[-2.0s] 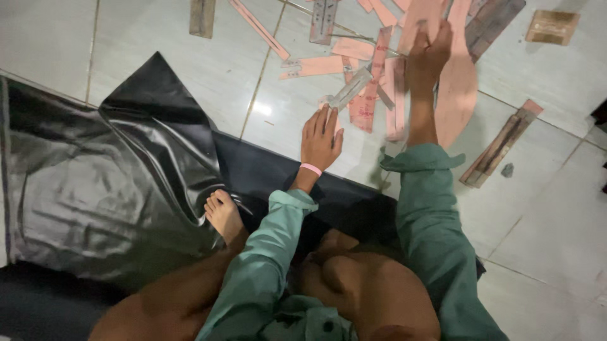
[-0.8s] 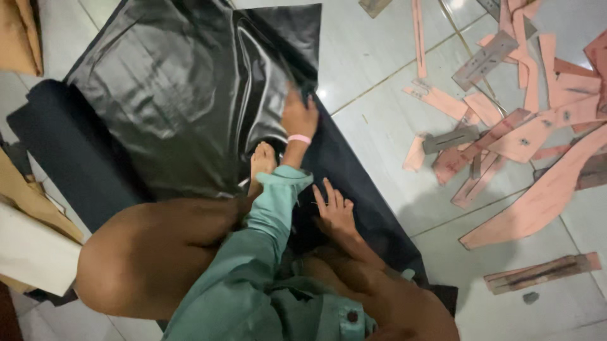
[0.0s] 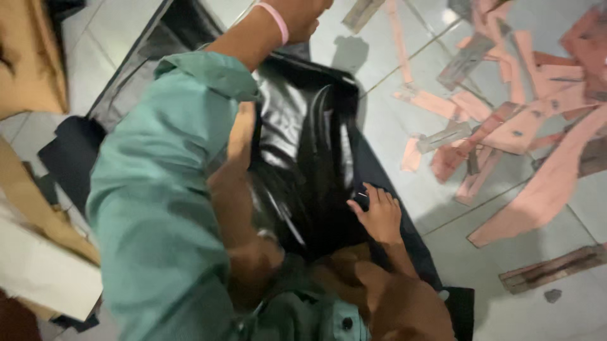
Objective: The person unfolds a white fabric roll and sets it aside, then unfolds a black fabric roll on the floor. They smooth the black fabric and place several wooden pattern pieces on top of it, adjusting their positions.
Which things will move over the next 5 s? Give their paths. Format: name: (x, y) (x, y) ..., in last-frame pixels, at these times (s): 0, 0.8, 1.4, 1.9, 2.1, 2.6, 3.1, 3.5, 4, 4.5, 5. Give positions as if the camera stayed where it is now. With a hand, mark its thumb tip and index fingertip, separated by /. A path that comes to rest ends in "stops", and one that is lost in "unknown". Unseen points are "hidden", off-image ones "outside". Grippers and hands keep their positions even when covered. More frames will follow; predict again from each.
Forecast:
black glossy fabric sheet: (299, 152) (273, 81) outside stops
left hand: (314, 26)/(321, 11) outside outside outside outside (192, 5)/(191, 4) outside (242, 0)/outside (250, 8)/outside (254, 4)/outside outside
right hand: (354, 198)/(366, 184) (442, 163)/(445, 160) (424, 120)/(428, 116) (314, 17)/(315, 11) (288, 13)/(298, 1) (277, 17)/outside (276, 14)/outside (278, 17)/outside (279, 16)/outside (279, 17)/outside (280, 16)/outside

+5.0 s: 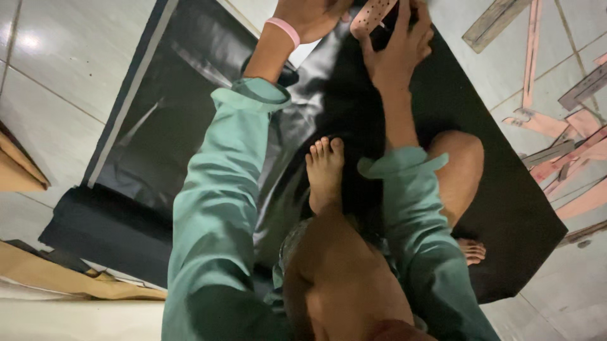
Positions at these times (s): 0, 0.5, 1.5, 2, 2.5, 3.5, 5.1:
pink oval perforated pattern piece: (374, 13) (339, 56) (327, 50) (374, 51) (409, 42) (409, 42) hidden
left hand: outside/(343, 11) outside/(340, 22) (342, 5)/(336, 20) (359, 63)/(369, 27) (431, 16)/outside (459, 27)/outside unknown
right hand: (358, 34)/outside (323, 70)/(365, 37) (312, 70)/(347, 35) (363, 72)/(409, 49) (432, 114)/(460, 109) (432, 119)/(453, 122) (345, 79)/(363, 34)

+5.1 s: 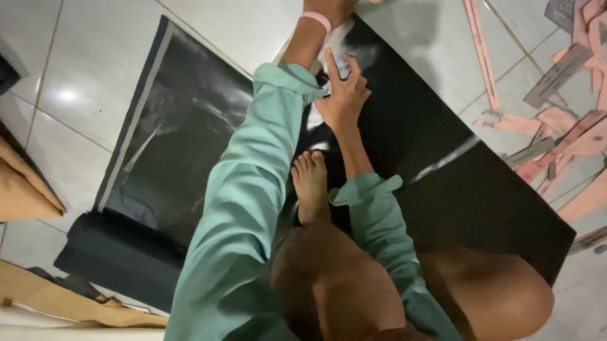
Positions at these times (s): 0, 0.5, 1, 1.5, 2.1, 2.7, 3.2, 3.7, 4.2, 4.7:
black glossy fabric sheet: (398, 166) (398, 166) (398, 166) (398, 166) (398, 166) (398, 166) (436, 234) (480, 291) (458, 306) (485, 319)
pink oval perforated pattern piece: hidden hidden hidden (286, 103) (291, 95) (382, 100) (504, 35) stops
short beige slotted pattern piece: hidden (326, 39) (325, 43) (274, 139) stops
right hand: (321, 95)/(329, 53) (312, 81)/(334, 52) (312, 82)/(332, 53) (312, 90)/(327, 66) (291, 116)/(298, 92) (499, 198)/(508, 181) (484, 188)/(510, 181) (493, 197)/(529, 194) (428, 228)/(441, 217) (504, 219)/(523, 219)

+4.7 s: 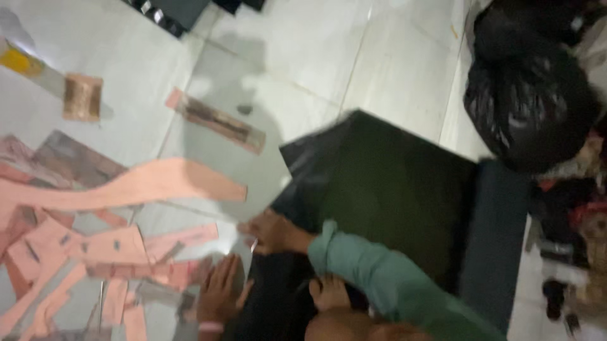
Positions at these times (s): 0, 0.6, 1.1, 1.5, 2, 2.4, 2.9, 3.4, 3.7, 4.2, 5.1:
black glossy fabric sheet: (370, 213) (377, 218) (309, 269) outside outside outside outside outside outside outside (314, 314)
left hand: (249, 284)/(234, 259) (251, 279)/(235, 258) (242, 304)/(235, 290) outside outside outside outside outside outside outside outside
right hand: (248, 245)/(240, 231) (250, 242)/(241, 227) (252, 236)/(248, 229) (258, 257)/(247, 249) (253, 314)/(239, 333) outside outside outside (235, 330)/(229, 308) (208, 294)/(198, 279) (318, 157)/(325, 128)

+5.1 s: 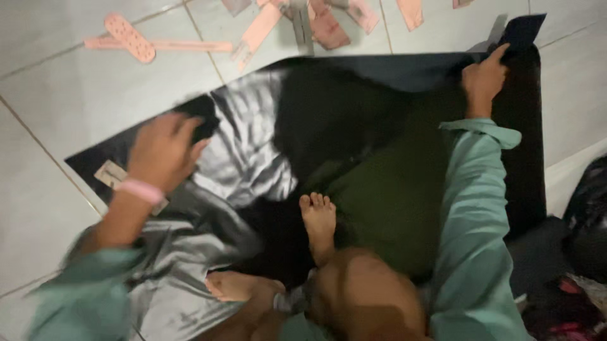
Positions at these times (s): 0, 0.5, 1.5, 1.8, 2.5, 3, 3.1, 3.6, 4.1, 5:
black glossy fabric sheet: (351, 170) (346, 162) (349, 157) stops
long pink slotted pattern strip: hidden hidden hidden hidden outside (256, 116) (218, 147) (182, 208) (146, 210) (90, 235)
bunch of brown slotted pattern strips: hidden hidden hidden hidden outside (264, 100) (224, 139) (183, 203) (158, 198) (131, 190)
left hand: (203, 146)/(196, 122) (291, 85)/(295, 73) (299, 128)/(289, 104) (306, 120)/(297, 100) (338, 89)/(331, 64) (265, 164)/(265, 154) (222, 206)/(221, 196) (208, 229)/(201, 220) (169, 233)/(162, 228) (145, 242)/(111, 254)
right hand: (473, 65)/(509, 45) (408, 30)/(423, 3) (281, 26)/outside outside outside (274, 105)/(272, 107) (237, 141)/(234, 145) (198, 208)/(203, 206) (185, 212)/(196, 212) (159, 199)/(163, 200)

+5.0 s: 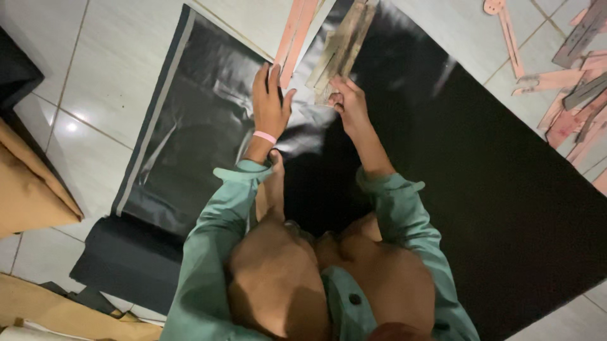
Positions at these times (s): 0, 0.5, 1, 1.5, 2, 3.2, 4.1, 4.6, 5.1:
short beige slotted pattern piece: (327, 55) (327, 55) (327, 55) (327, 55) (327, 55) (327, 55) (339, 71) (451, 99) (551, 107)
long pink slotted pattern strip: (296, 36) (307, 38) (342, 52) (336, 49) (379, 94) (581, 141) outside stops
bunch of brown slotted pattern strips: (346, 49) (357, 64) (374, 77) (369, 88) (374, 69) (594, 144) outside stops
left hand: (293, 89)/(277, 64) (290, 87)/(274, 61) (330, 108)/(315, 79) (336, 104)/(321, 77) (366, 132)/(358, 111) (356, 125)/(357, 107) (333, 109)/(338, 88) (417, 113)/(444, 99) (501, 156)/(534, 147)
right hand: (338, 78)/(332, 80) (346, 97)/(344, 100) (367, 109)/(362, 108) (367, 120)/(366, 118) (373, 122)/(368, 116) outside/(599, 143) (480, 134)/(500, 131) (481, 135)/(503, 131) (487, 142)/(515, 142)

